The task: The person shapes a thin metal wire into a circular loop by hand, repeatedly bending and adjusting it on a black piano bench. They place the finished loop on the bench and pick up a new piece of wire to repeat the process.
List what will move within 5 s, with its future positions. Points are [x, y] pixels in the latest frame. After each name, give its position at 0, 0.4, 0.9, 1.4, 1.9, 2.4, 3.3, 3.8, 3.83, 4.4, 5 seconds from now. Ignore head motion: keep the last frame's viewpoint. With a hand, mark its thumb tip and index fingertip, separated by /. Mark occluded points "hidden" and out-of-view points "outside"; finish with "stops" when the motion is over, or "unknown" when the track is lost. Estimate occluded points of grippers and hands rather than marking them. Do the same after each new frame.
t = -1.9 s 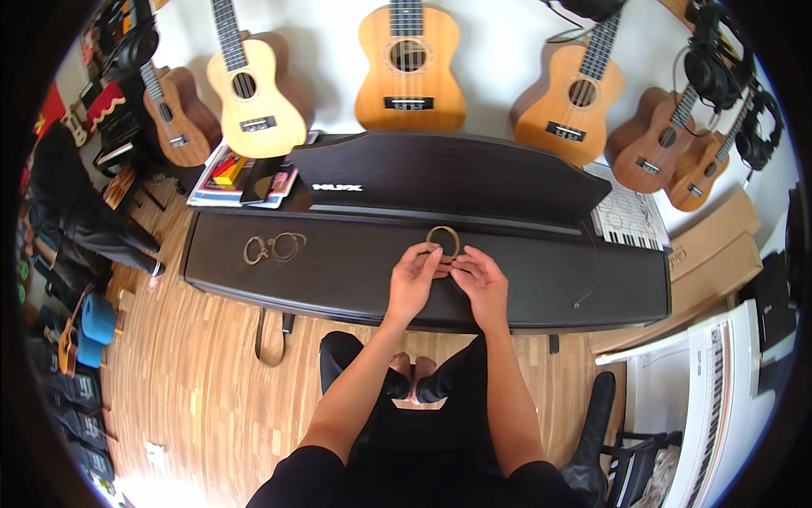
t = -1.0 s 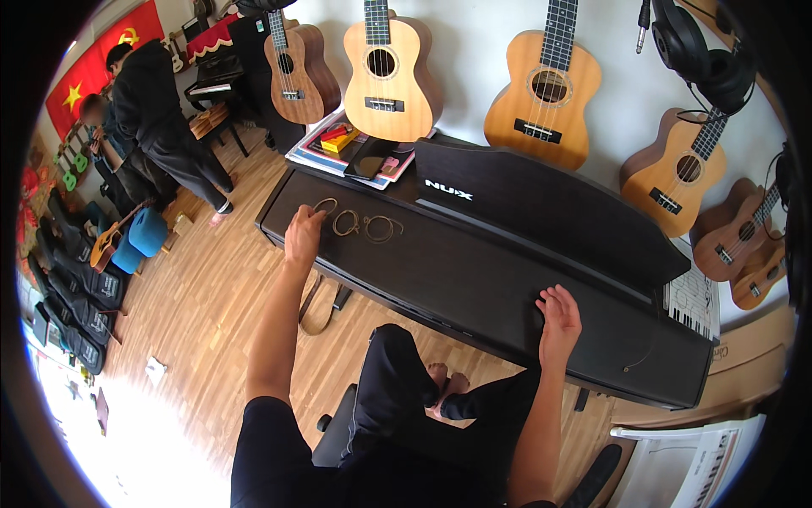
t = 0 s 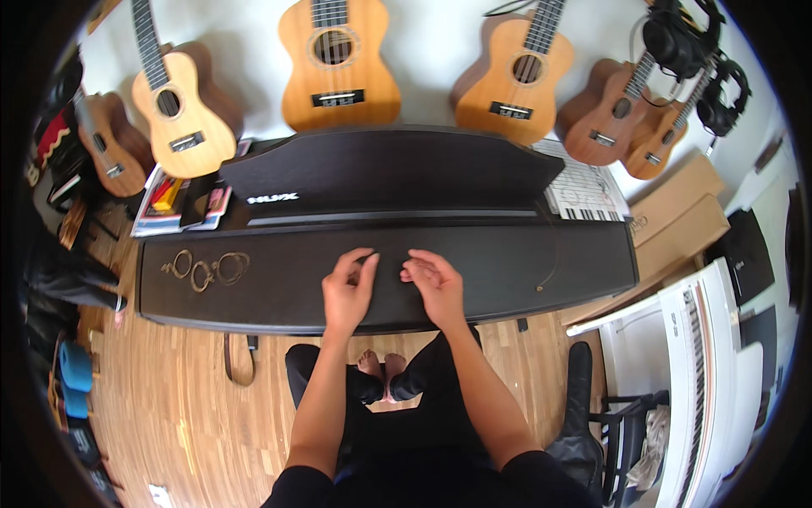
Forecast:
thin brass wire string: [556, 255] [559, 244] [562, 232] [616, 185] [624, 137] [600, 78] [658, 132] [638, 88] [635, 85] [499, 105] [310, 348]
left hand: [371, 259]/[367, 253] [364, 258]/[362, 256] [368, 257]/[365, 254] [368, 259]/[366, 256] [370, 259]/[368, 256] [376, 256]/[369, 251] [489, 87]/[485, 84] [408, 42]/[400, 40] [400, 42]/[391, 39] [290, 114]/[303, 102] [316, 233]/[325, 226]
right hand: [411, 267]/[410, 252] [541, 222]/[542, 219] [551, 206]/[548, 215] [608, 156]/[599, 164] [635, 143]/[630, 142] [685, 156]/[675, 149] [749, 220]/[736, 205] [761, 224]/[751, 207] [761, 225]/[751, 208] [704, 216]/[697, 204] [434, 325]/[436, 326]

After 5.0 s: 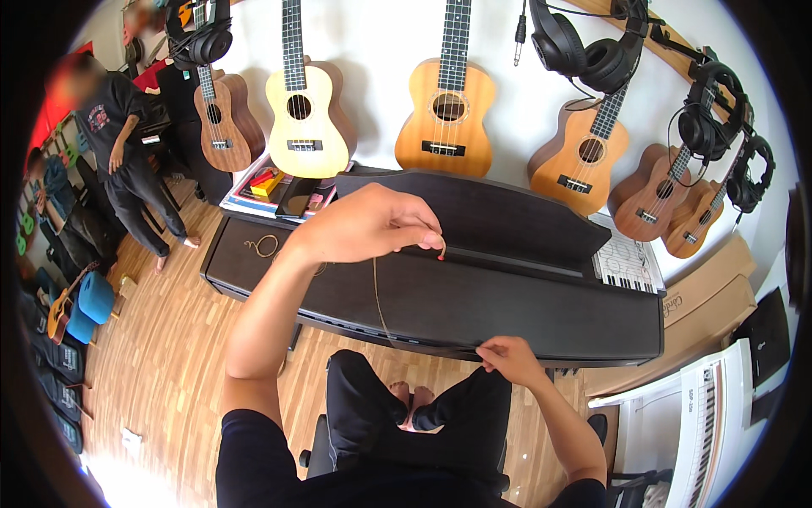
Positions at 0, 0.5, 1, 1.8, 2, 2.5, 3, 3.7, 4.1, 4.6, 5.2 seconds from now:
thin brass wire string: [388, 333] [417, 302] [476, 301] [484, 303] [475, 306] [480, 316] [471, 310] [477, 290] [483, 296] [482, 294] [477, 322]
left hand: [434, 239]/[436, 238] [473, 267]/[469, 265] [471, 302]/[471, 296] [476, 311]/[480, 305] [473, 321]/[473, 318] [474, 306]/[480, 303] [468, 291]/[474, 294] [457, 279]/[466, 279] [471, 301]/[477, 297] [473, 318]/[475, 317] [475, 324]/[476, 318]
right hand: [480, 352]/[481, 354] [486, 259]/[476, 264] [482, 304]/[472, 304] [496, 268]/[489, 254] [471, 290]/[462, 277] [491, 317]/[484, 338] [483, 298]/[471, 306] [500, 280]/[485, 282] [491, 278]/[487, 259] [473, 288]/[470, 268] [483, 320]/[478, 337]

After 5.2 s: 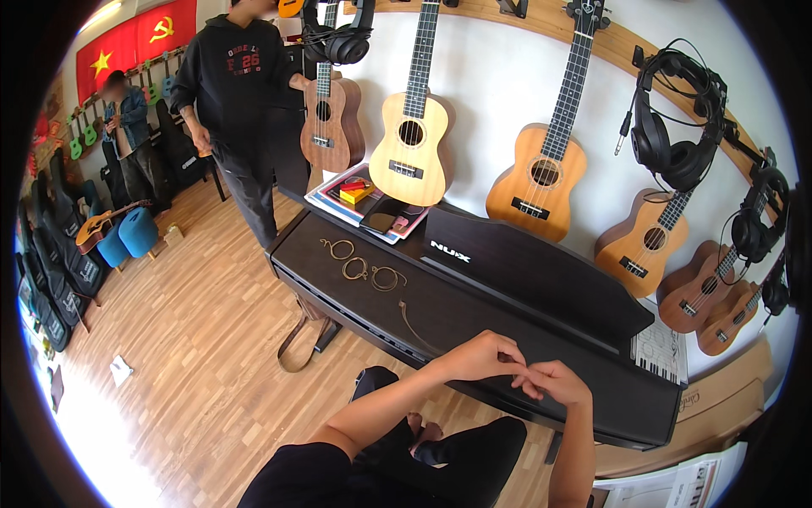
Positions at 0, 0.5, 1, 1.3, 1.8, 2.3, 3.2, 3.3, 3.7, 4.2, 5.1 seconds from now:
thin brass wire string: [523, 372] [544, 362] [538, 346] [517, 372] [537, 339] [539, 337] [516, 339] [515, 339] [513, 340] [510, 344] [528, 346]
left hand: [522, 372]/[523, 368] [541, 349]/[548, 348] [520, 369]/[519, 367] [512, 368]/[512, 361] [523, 340]/[531, 342] [513, 364]/[521, 358] [505, 349]/[505, 343] [505, 348]/[503, 343] [507, 346]/[508, 331] [502, 349]/[505, 341] [507, 355]/[510, 351]
right hand: [528, 371]/[518, 386] [569, 365]/[551, 363] [531, 345]/[528, 331] [516, 370]/[506, 379] [561, 340]/[543, 336] [548, 333]/[533, 329] [531, 336]/[519, 340] [532, 337]/[520, 341] [530, 338]/[514, 334] [527, 341]/[510, 340] [547, 337]/[541, 341]

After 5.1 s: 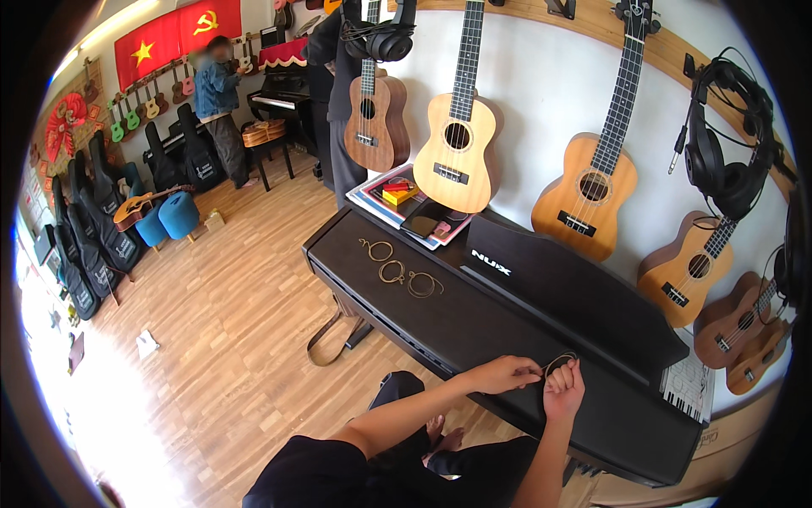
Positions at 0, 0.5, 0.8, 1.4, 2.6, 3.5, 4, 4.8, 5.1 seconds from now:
thin brass wire string: [560, 370] [544, 364] [547, 362] [562, 369] [548, 362] [551, 358] [559, 358] [551, 353] [547, 353]
left hand: [537, 377]/[541, 372] [542, 366]/[546, 361] [540, 373]/[537, 368] [545, 379]/[540, 364] [530, 366]/[530, 366] [536, 364]/[535, 357] [527, 385]/[529, 386] [529, 364]/[537, 363] [535, 360]/[537, 356]
right hand: [580, 361]/[573, 366] [567, 365]/[557, 371] [569, 365]/[559, 368] [580, 361]/[574, 365] [565, 360]/[557, 359] [569, 354]/[563, 356] [580, 354]/[573, 358] [566, 353]/[555, 348] [559, 355]/[550, 351]

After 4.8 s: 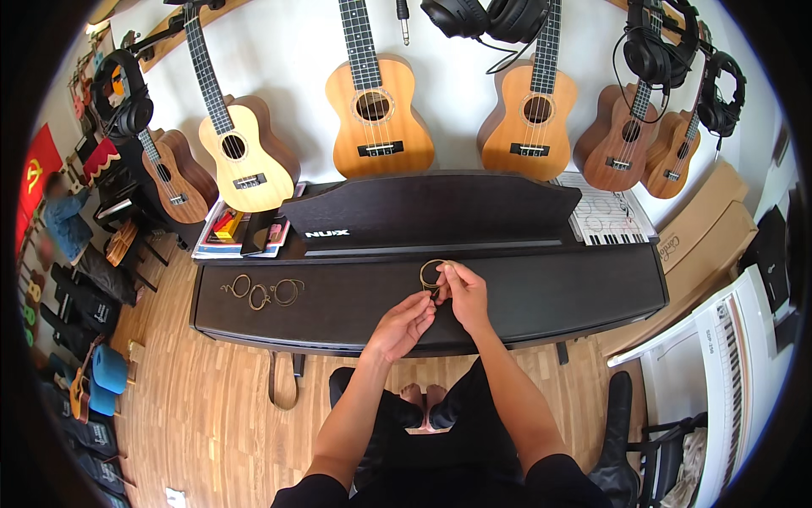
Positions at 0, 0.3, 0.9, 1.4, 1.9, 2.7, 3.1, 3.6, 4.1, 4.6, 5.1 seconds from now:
thin brass wire string: [435, 276] [432, 277] [431, 276] [436, 274] [434, 276] [430, 277] [432, 277] [430, 277] [433, 273] [433, 271] [341, 292]
left hand: [420, 299]/[430, 292] [423, 292]/[427, 285] [432, 286]/[428, 286] [432, 296]/[435, 286] [431, 297]/[427, 283] [431, 291]/[427, 286] [431, 288]/[424, 290] [427, 282]/[422, 284] [439, 299]/[429, 271] [421, 280]/[425, 270] [326, 294]/[324, 289]

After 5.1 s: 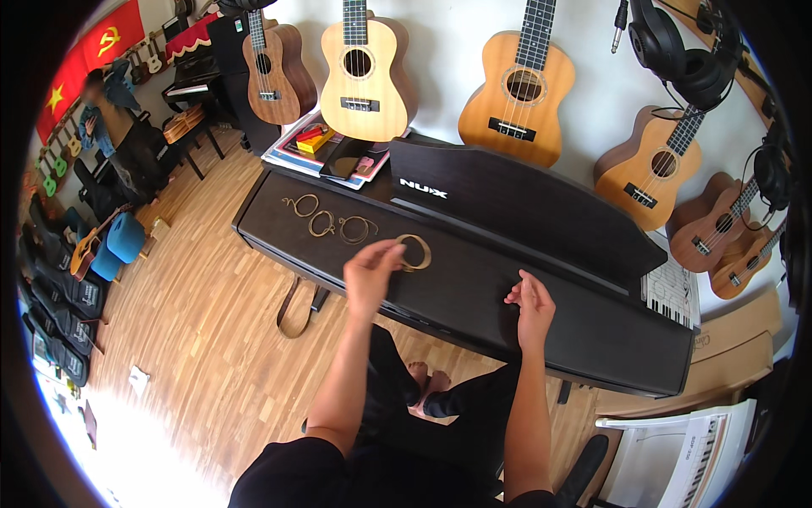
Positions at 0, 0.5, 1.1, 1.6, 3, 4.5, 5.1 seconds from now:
thin brass wire string: [412, 253] [378, 255] [386, 241] stops
left hand: [398, 248]/[396, 242] [365, 247]/[358, 243] [389, 255]/[372, 241] [397, 256]/[382, 252] [516, 275]/[500, 284] [516, 277]/[502, 287] [289, 209]/[287, 202]
right hand: [528, 280]/[520, 272] [522, 281]/[518, 272] [521, 281]/[517, 272] [521, 281]/[518, 272] [510, 286]/[511, 287] [511, 285]/[508, 284] [511, 282]/[507, 281]

